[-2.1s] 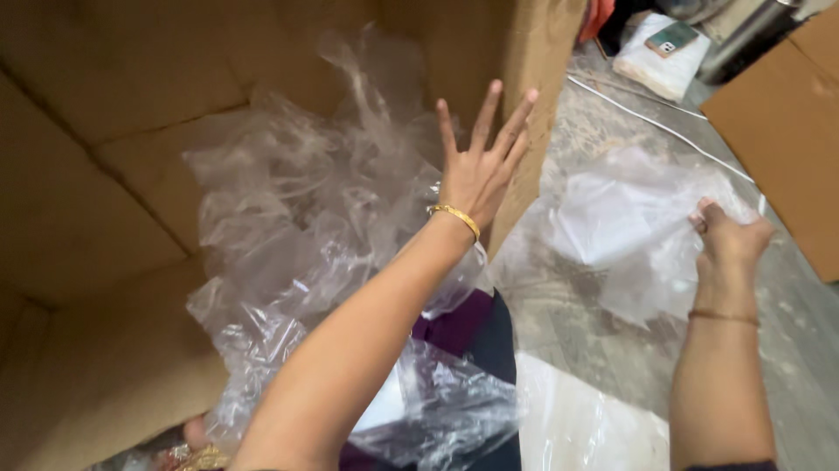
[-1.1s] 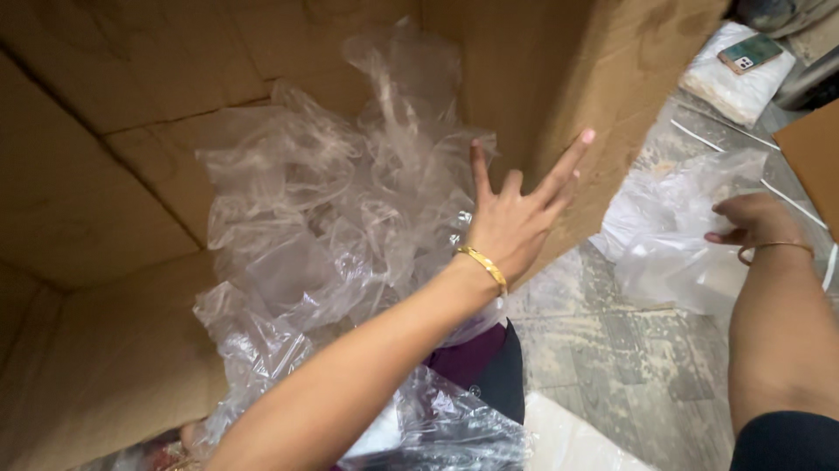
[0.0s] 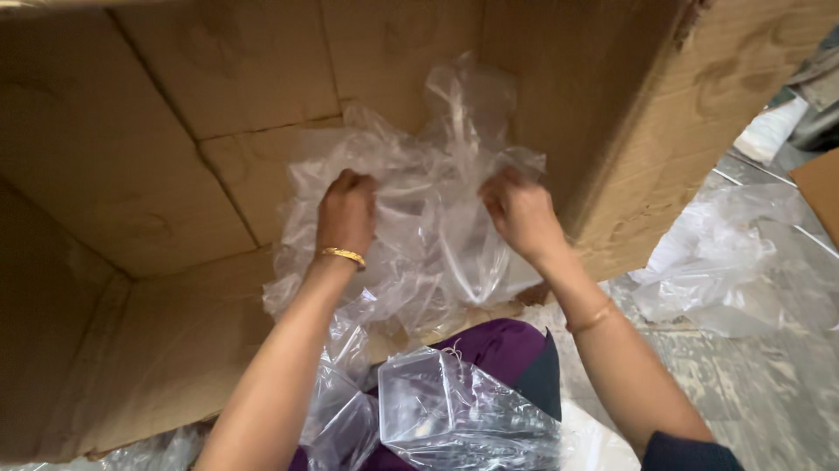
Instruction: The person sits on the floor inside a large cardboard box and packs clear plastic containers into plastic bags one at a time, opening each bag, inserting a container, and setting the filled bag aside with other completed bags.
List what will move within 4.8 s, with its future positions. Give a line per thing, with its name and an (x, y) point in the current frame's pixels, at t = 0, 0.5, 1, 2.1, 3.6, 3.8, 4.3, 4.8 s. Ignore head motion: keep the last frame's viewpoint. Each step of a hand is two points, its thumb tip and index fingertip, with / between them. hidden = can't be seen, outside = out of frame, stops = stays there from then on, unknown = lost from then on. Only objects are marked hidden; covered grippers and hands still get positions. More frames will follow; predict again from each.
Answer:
bunch of bagged clear containers: (433, 222) (443, 223) (446, 231) (521, 309) (715, 215) (713, 249) stops
bunch of bagged clear containers: hidden hidden hidden hidden (359, 272) (359, 272) (359, 272) (382, 276)
large cardboard box: (321, 157) (321, 157) (321, 157) (321, 157) (359, 151) (353, 156) (315, 161) (315, 161)
left hand: (362, 201)/(372, 190) (423, 181)/(432, 172) (407, 137)/(410, 102) (588, 284)/(610, 275) (668, 213)/(671, 173) (667, 217)/(666, 187) (491, 235)/(497, 226) (367, 283)/(370, 255)
right hand: (490, 201)/(484, 190) (459, 189)/(451, 151) (487, 216)/(493, 203) (598, 276)/(584, 245) (738, 234)/(756, 226) (750, 239)/(774, 227) (509, 265)/(509, 244) (510, 239)/(504, 231)

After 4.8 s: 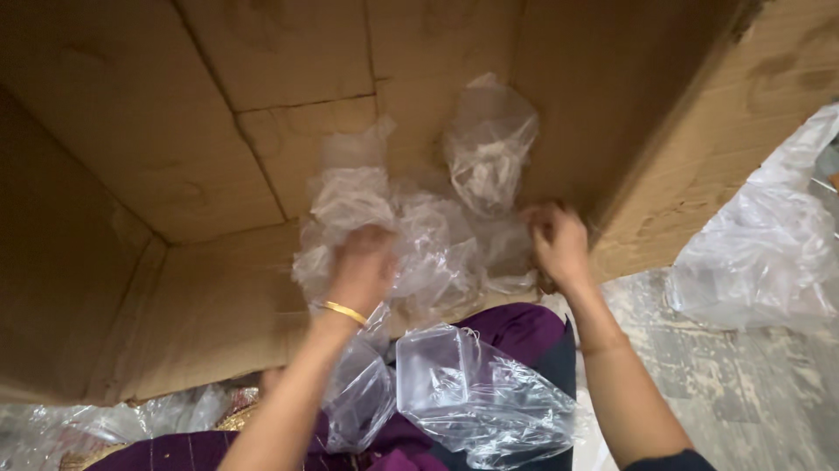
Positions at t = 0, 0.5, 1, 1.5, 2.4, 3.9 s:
bunch of bagged clear containers: (406, 255) (408, 242) (418, 223) (434, 269) (503, 261) (474, 266)
left hand: (393, 260)/(397, 234) (396, 242)/(404, 226) (370, 201)/(377, 189) (454, 195)/(467, 171) (339, 361)/(342, 321) (346, 389)/(323, 335)
right hand: (536, 227)/(531, 218) (500, 271)/(501, 265) (479, 189)/(478, 181) (446, 208)/(446, 188) (533, 203)/(534, 191) (514, 204)/(519, 198)

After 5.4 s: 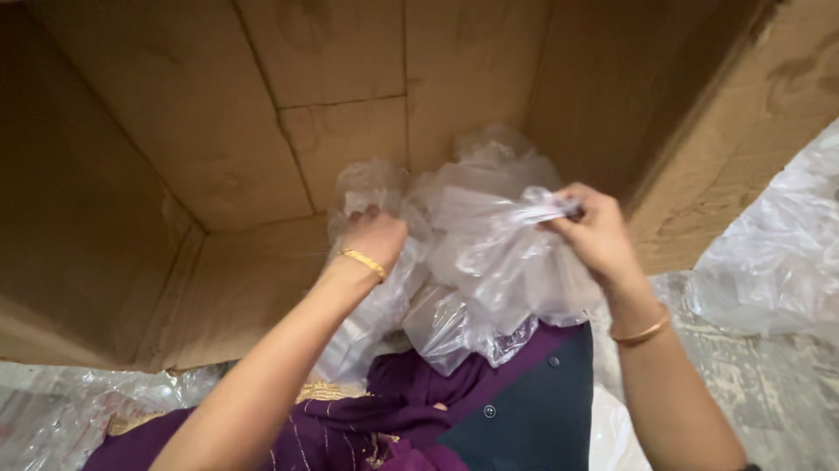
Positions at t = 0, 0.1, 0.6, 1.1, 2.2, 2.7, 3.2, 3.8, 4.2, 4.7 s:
bunch of bagged clear containers: (492, 262) (482, 259) (501, 294) (762, 343) (773, 158) (736, 224) stops
bunch of bagged clear containers: hidden hidden hidden (435, 219) (435, 219) (435, 219) (435, 219) (413, 245) (419, 235) (427, 235)
left hand: (381, 248)/(385, 239) (403, 232)/(407, 227) (527, 236)/(531, 221) (787, 340)/outside (655, 219)/(648, 204) (540, 238)/(538, 227) (492, 354)/(492, 345) (377, 254)/(357, 222) (357, 223)/(355, 202) (399, 211)/(392, 193)
right hand: (540, 217)/(544, 209) (517, 221)/(519, 214) (530, 248)/(534, 207) (759, 325)/(768, 324) (768, 166)/(791, 160) (795, 186)/(800, 179) (489, 271)/(483, 258) (458, 256)/(456, 250) (457, 232)/(452, 213) (473, 207)/(482, 192)

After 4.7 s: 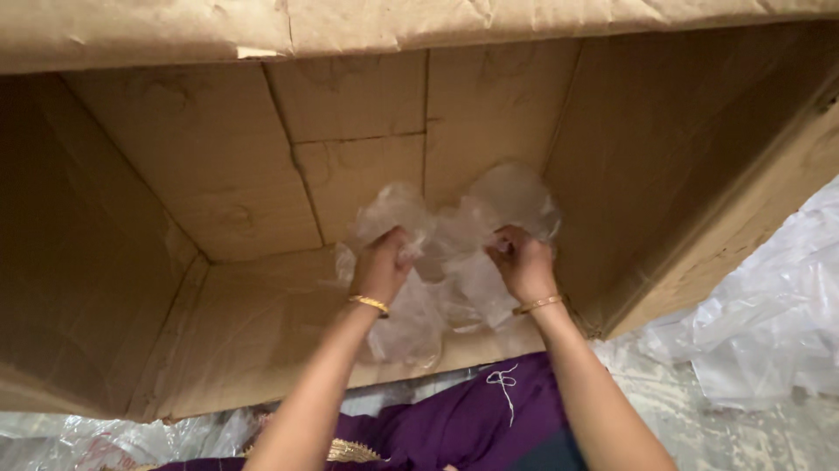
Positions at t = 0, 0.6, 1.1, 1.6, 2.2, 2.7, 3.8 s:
bunch of bagged clear containers: (439, 275) (488, 341) (606, 367) (673, 416) (679, 425) (663, 415) (576, 376)
left hand: (413, 255)/(406, 236) (477, 287)/(489, 258) (382, 267)/(387, 254) (460, 303)/(469, 292) (511, 265)/(517, 259) (502, 278)/(501, 266) (695, 349)/(720, 326)
right hand: (490, 252)/(500, 238) (545, 299)/(537, 281) (721, 375)/(712, 356) (769, 424)/(768, 399) outside/(819, 464) outside/(807, 440) (689, 379)/(721, 365)

